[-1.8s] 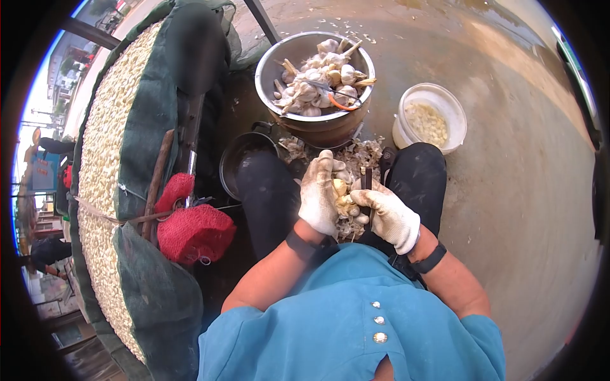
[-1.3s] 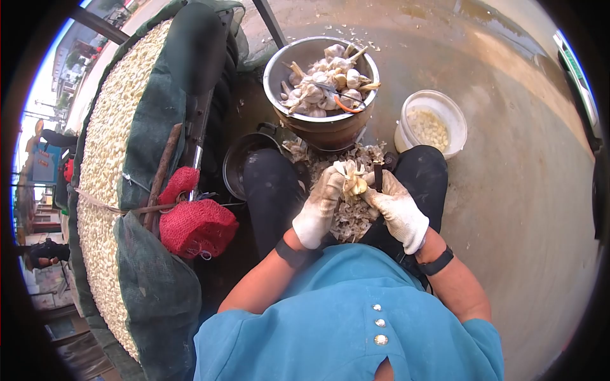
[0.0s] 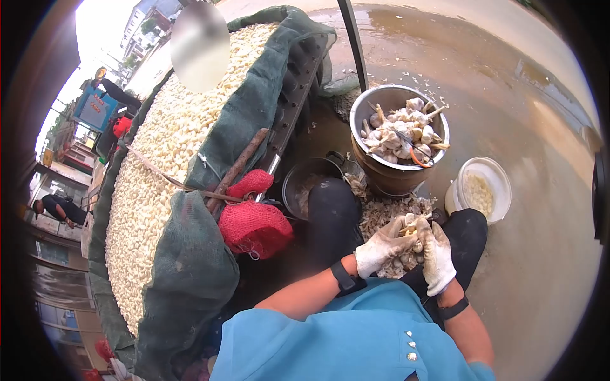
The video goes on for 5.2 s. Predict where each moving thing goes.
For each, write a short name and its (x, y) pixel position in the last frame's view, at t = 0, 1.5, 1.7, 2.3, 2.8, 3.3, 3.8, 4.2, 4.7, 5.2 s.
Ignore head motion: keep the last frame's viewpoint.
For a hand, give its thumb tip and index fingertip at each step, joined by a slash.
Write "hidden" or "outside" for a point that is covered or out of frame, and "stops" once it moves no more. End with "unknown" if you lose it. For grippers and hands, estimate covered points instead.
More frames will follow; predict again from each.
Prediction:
partly peeled garlic bulb: (412, 226) (407, 215) (410, 216) (406, 214) (414, 230) (411, 233) (408, 230) (406, 224) stops
small dark peeling knife: hidden hidden hidden (522, 196) (430, 221) (424, 221) (423, 221) (426, 223) (429, 222) (464, 207)
peeled garlic clove: hidden hidden (428, 220) (505, 190) hidden hidden hidden hidden hidden hidden
left hand: (417, 239)/(418, 226) (409, 222)/(413, 206) (407, 222)/(414, 205) (406, 223)/(409, 210) (413, 226)/(417, 224) (413, 236)/(416, 228) (406, 236)/(406, 233) (403, 229)/(410, 223) (404, 231)/(406, 220) (404, 228)/(406, 218)
right hand: (426, 223)/(419, 227) (430, 216)/(420, 228) (433, 215)/(422, 224) (516, 189)/(509, 191) (423, 226)/(421, 216) (417, 225)/(416, 229) (416, 230)/(412, 227) (422, 228)/(415, 231) (422, 227)/(416, 227) (456, 210)/(452, 211)

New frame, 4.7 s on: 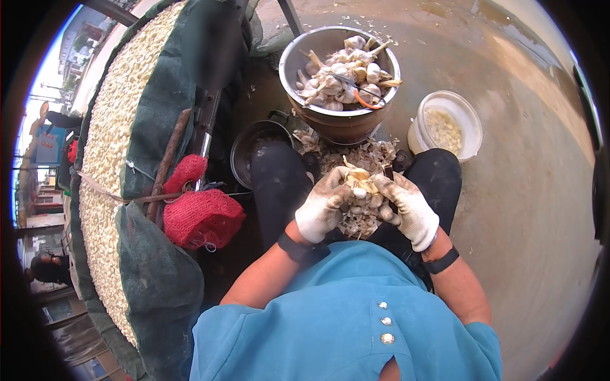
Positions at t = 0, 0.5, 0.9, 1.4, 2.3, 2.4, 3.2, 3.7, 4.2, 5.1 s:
partly peeled garlic bulb: (358, 181) (360, 179) (367, 178) (363, 182) (365, 187) (366, 193) (364, 198) (365, 200) (349, 198) (347, 202)
small dark peeling knife: (388, 174) (429, 151) (458, 142) (382, 174) hidden hidden hidden hidden hidden hidden
left hand: (358, 191)/(360, 176) (357, 187)/(360, 173) (366, 184)/(370, 173) (368, 192)/(371, 187) (361, 193)/(366, 185) (357, 193)/(363, 185) (368, 185)/(377, 182) (369, 187)/(375, 182) (353, 181)/(360, 174) (356, 193)/(360, 190)
right hand: (381, 182)/(373, 183) (420, 157)/(415, 159) (447, 139)/(445, 145) (372, 184)/(379, 179) (394, 173)/(375, 172) (392, 173)/(374, 174) (385, 182)/(364, 178) (382, 186)/(370, 186) (385, 195)/(371, 192) (375, 207)/(363, 209)

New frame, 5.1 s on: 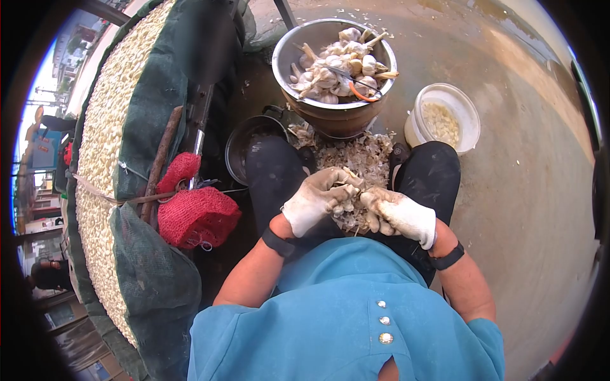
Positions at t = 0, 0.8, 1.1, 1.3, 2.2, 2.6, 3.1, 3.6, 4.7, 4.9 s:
partly peeled garlic bulb: (344, 197) (344, 193) (344, 193) (289, 154) (352, 163) (362, 175) (357, 178) (357, 174) (358, 171) (358, 168)
small dark peeling knife: hidden hidden hidden hidden (370, 166) (381, 167) (380, 166) hidden (378, 177) (372, 177)
left hand: (353, 188)/(357, 185) (344, 177)/(353, 177) (341, 177)/(354, 179) (278, 146)/(299, 135) (339, 158)/(359, 161) (354, 168)/(363, 166) (348, 171)/(360, 165) (343, 166)/(358, 159) (349, 168)/(363, 166) (346, 171)/(361, 165)
right hand: (373, 203)/(360, 204) (377, 203)/(361, 201) (379, 195)/(368, 202) (385, 189)/(376, 197) (350, 175)/(356, 158) (369, 175)/(374, 167) (374, 177)/(365, 173) (379, 168)/(370, 177) (360, 187)/(360, 171) (356, 186)/(360, 172)

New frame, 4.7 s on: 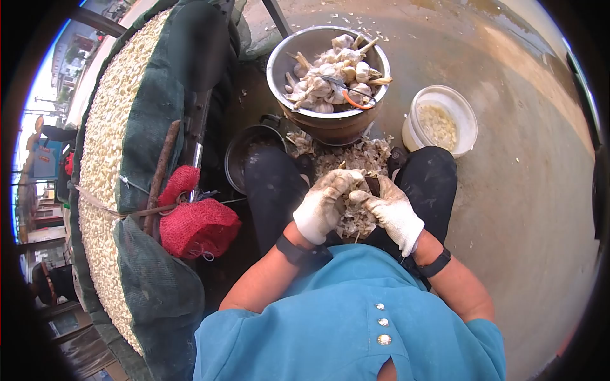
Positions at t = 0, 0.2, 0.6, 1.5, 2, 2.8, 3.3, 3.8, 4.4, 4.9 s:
partly peeled garlic bulb: (353, 180) (352, 178) (340, 174) (331, 183) (342, 183) (348, 193) (343, 201) (342, 206) (348, 194) (345, 187)
small dark peeling knife: (373, 186) (367, 185) (370, 192) (370, 186) (359, 190) hidden hidden hidden hidden hidden
left hand: (343, 178)/(357, 175) (341, 181)/(356, 174) (331, 171)/(343, 168) (330, 177)/(336, 171) (338, 182)/(346, 173) (342, 186)/(349, 190) (346, 190)/(352, 198) (338, 190)/(353, 200) (349, 192)/(361, 187) (332, 174)/(353, 180)
right hand: (355, 196)/(355, 180) (351, 195)/(355, 181) (355, 200)/(354, 194) (358, 190)/(362, 189) (357, 201)/(351, 200) (357, 203)/(354, 202) (358, 212)/(351, 217) (356, 215)/(340, 218) (363, 206)/(351, 206) (364, 210)/(349, 210)

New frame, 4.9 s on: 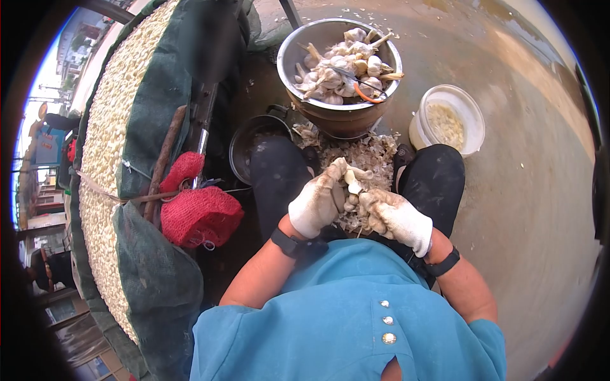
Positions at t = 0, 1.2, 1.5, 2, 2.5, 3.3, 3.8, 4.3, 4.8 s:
partly peeled garlic bulb: (354, 179) (351, 197) (347, 200) (345, 193) (342, 186) (352, 207) (349, 199) (352, 198) (364, 190)
left hand: (341, 165)/(361, 173) (354, 193)/(361, 188) (353, 196)/(362, 196) (336, 181)/(358, 187) (346, 187)/(357, 178) (351, 212)/(363, 200) (354, 201)/(364, 194) (357, 198)/(360, 205) (365, 192)/(377, 195)
right hand: (372, 204)/(356, 203) (366, 203)/(368, 208) (366, 206)/(365, 214) (368, 200)/(360, 207) (359, 213)/(359, 217) (366, 212)/(372, 220) (362, 213)/(369, 227) (365, 212)/(369, 215) (370, 188)/(370, 188)

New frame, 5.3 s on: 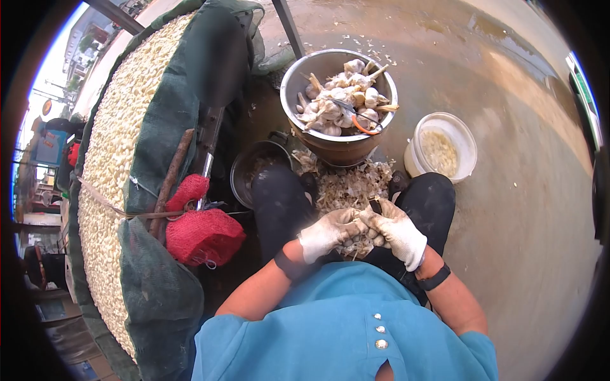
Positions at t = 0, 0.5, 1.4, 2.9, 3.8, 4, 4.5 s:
partly peeled garlic bulb: (360, 219) (364, 214) (362, 204) hidden hidden hidden hidden
small dark peeling knife: (376, 206) (381, 201) (386, 198) (495, 232) (508, 217) (509, 210) (514, 189)
left hand: (368, 222)/(370, 227) (366, 219)/(367, 218) (363, 209)/(369, 210) (407, 194)/(408, 197) (433, 150)/(424, 153) (429, 154)/(424, 154) (421, 159)/(416, 155)
right hand: (365, 214)/(365, 214) (375, 204)/(369, 209) (378, 203)/(373, 212) (489, 228)/(487, 233) (505, 214)/(505, 218) (506, 208)/(506, 211) (512, 188)/(516, 191)

